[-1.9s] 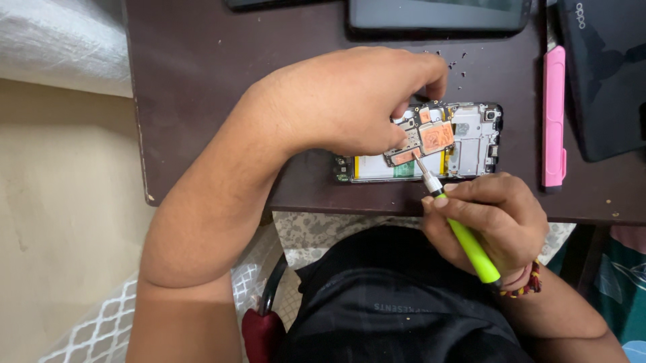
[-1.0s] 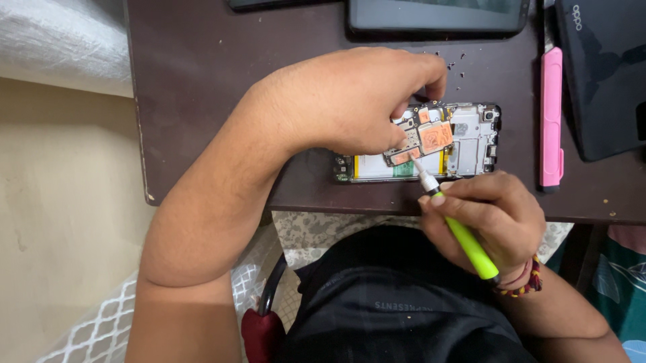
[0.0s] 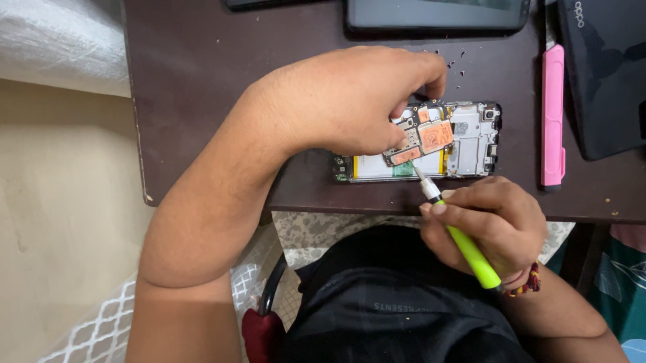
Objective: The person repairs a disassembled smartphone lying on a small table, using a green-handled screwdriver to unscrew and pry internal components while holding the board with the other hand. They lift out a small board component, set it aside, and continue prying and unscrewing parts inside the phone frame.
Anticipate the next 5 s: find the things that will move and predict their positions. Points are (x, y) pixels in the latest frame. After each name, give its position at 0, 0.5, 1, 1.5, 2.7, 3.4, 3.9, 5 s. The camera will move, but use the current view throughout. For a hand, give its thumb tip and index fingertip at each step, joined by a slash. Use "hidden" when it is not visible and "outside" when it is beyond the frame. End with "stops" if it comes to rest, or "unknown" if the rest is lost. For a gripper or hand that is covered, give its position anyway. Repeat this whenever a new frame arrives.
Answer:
green-handled screwdriver: (463, 240) (464, 239) (466, 240) (467, 241) (466, 241) (483, 238) (486, 237) (515, 238)
long metal screwdriver bit: (418, 172) (421, 169) (420, 170) (420, 172) (420, 171) (438, 166) (440, 166) (462, 165)
left hand: (395, 138)/(426, 94) (396, 140)/(424, 96) (396, 136)/(426, 95) (397, 137)/(425, 95) (407, 139)/(426, 93) (401, 167)/(434, 92) (433, 144)/(428, 92) (436, 124)/(429, 104)
right hand: (424, 206)/(440, 207) (427, 207)/(444, 209) (427, 208)/(447, 212) (428, 207)/(446, 209) (429, 205)/(450, 208) (449, 202)/(480, 205) (452, 202)/(482, 204) (480, 205)/(503, 195)

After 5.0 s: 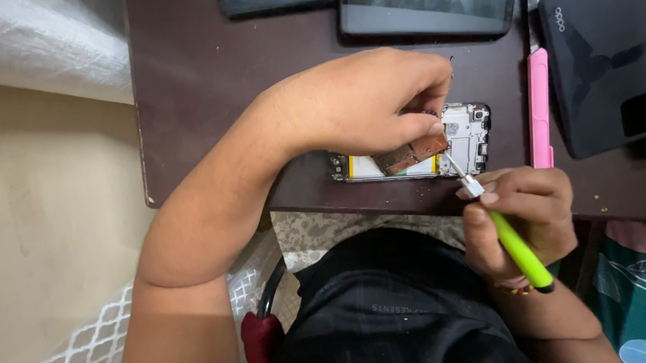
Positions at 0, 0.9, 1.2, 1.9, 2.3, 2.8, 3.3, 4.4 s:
green-handled screwdriver: (508, 236) (493, 228) (491, 227) (475, 225) (476, 221) (470, 230) (466, 233) (478, 226)
phone circuit board with copper shields: (409, 152) (402, 146) (402, 145) (401, 147) (401, 147) (401, 149) (401, 149) (394, 150)
long metal screwdriver bit: (455, 166) (448, 155) (447, 155) (428, 161) (430, 156) (426, 164) stops
left hand: (429, 127)/(421, 108) (422, 127)/(414, 94) (419, 127)/(415, 95) (414, 126)/(417, 97) (418, 126)/(417, 97) (414, 126)/(418, 96) (413, 125)/(422, 98) (421, 111)/(437, 77)
right hand: (473, 204)/(495, 195) (459, 190)/(483, 188) (454, 188)/(479, 194) (434, 190)/(461, 198) (435, 186)/(462, 196) (431, 195)/(456, 205) (429, 198)/(454, 206) (439, 192)/(464, 200)

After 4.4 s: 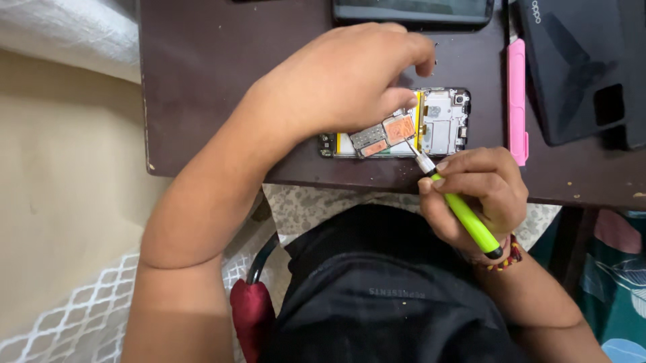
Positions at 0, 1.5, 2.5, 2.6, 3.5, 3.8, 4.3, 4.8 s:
green-handled screwdriver: (459, 209) (471, 203) (546, 204) (553, 201) (532, 199) (553, 199) (612, 196) (440, 152)
long metal screwdriver bit: (412, 147) (427, 140) (466, 164) (471, 161) (463, 151) (474, 156) hidden hidden
left hand: (410, 98)/(425, 66) (371, 164)/(367, 130) (372, 166)/(359, 138) (372, 164)/(360, 136) (374, 165)/(363, 141) (373, 166)/(364, 140) (373, 167)/(364, 131) (374, 167)/(364, 115)
right hand: (425, 177)/(447, 184) (439, 177)/(463, 182) (516, 185)/(522, 180) (529, 182)/(530, 175) (492, 178)/(519, 172) (513, 184)/(533, 176) (545, 167)/(532, 172) (399, 158)/(407, 103)

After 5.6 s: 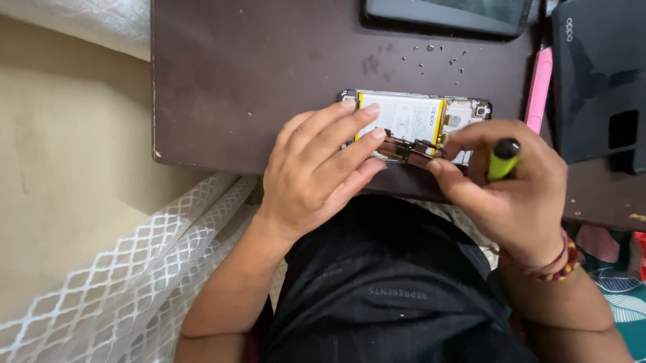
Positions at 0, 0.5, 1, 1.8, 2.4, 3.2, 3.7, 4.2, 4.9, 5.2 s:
green-handled screwdriver: (501, 164) (439, 224) (506, 153) (496, 145) (489, 143) (491, 137) (484, 152) (475, 159) (479, 148) (465, 153)
phone circuit board with copper shields: (406, 149) (401, 158) (406, 152) (415, 153) (414, 151) (412, 151) (401, 153) stops
left hand: (378, 164)/(377, 133) (408, 195)/(392, 152) (385, 165)/(381, 136) (392, 176)/(392, 156) (388, 173)/(389, 153) (405, 177)/(398, 135) (395, 166)/(390, 134) (401, 172)/(396, 143) (396, 175)/(396, 150) (396, 175)/(395, 146)
right hand: (438, 161)/(460, 137) (402, 190)/(426, 176) (442, 156)/(472, 130) (438, 142)/(468, 127) (429, 145)/(466, 136) (443, 138)/(454, 132) (432, 145)/(453, 142) (425, 149)/(456, 144) (424, 148)/(459, 138) (423, 149)/(437, 131)

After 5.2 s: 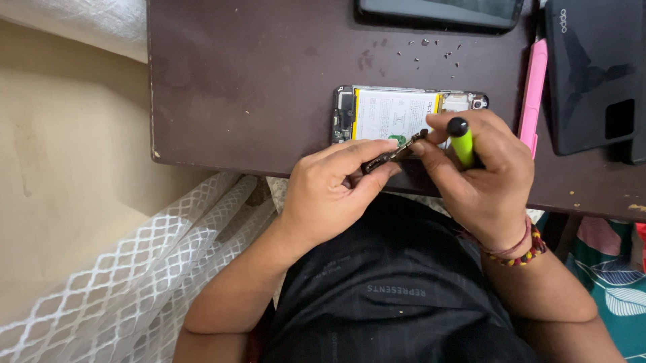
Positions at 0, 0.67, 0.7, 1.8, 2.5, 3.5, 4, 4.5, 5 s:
green-handled screwdriver: (463, 147) (452, 168) (450, 172) (439, 222) (482, 210) (592, 211) (518, 224) (489, 224) (493, 212)
phone circuit board with copper shields: (397, 152) (393, 148) (392, 149) (396, 161) (391, 153) (387, 141) (392, 136) (387, 135) (387, 135)
long metal screwdriver bit: hidden hidden hidden hidden hidden hidden (459, 165) (440, 161) (416, 180)
small dark flex-cable component: hidden hidden hidden hidden (454, 166) (462, 115) stops
left hand: (395, 171)/(393, 141) (383, 161)/(382, 134) (383, 161)/(382, 134) (382, 167)/(381, 148) (378, 155)/(373, 136) (381, 163)/(376, 123) (392, 170)/(390, 143) (392, 171)/(390, 143) (412, 193)/(412, 163)
right hand: (422, 144)/(434, 126) (418, 147)/(433, 142) (417, 146)/(431, 143) (416, 169)/(452, 198) (442, 161)/(480, 186) (615, 183)/(556, 186) (472, 194)/(491, 191) (451, 197)/(474, 198) (458, 208)/(482, 198)

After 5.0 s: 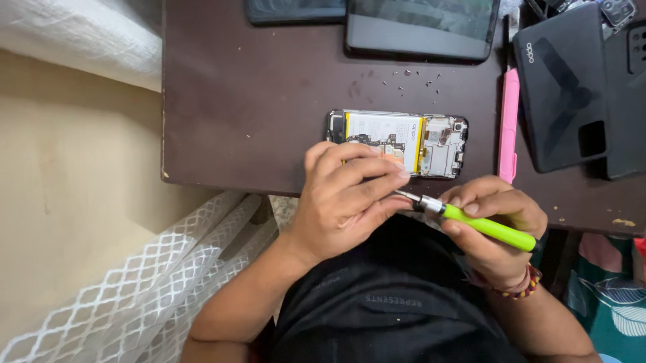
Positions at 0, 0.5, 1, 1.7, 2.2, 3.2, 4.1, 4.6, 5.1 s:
green-handled screwdriver: (482, 225) (413, 226) (397, 208) (414, 221) (405, 202) (399, 222) (405, 224) (403, 222) (398, 221)
long metal screwdriver bit: (409, 196) (362, 170) (386, 168) (440, 218) (545, 209) (493, 235) (482, 227) (463, 222) (435, 218)
left hand: (404, 207)/(402, 179) (356, 176)/(379, 175) (380, 204)/(415, 174) (420, 231)/(423, 219) (408, 212)/(407, 201) (423, 237)/(424, 208) (415, 236)/(409, 222) (413, 233)/(407, 223) (417, 234)/(416, 211)
right hand: (450, 221)/(472, 211) (432, 263)/(426, 219) (399, 237)/(416, 234) (434, 224)/(432, 208) (583, 185)/(589, 171) (469, 228)/(472, 216) (452, 230)/(451, 219) (457, 226)/(467, 213) (444, 222)/(452, 209)

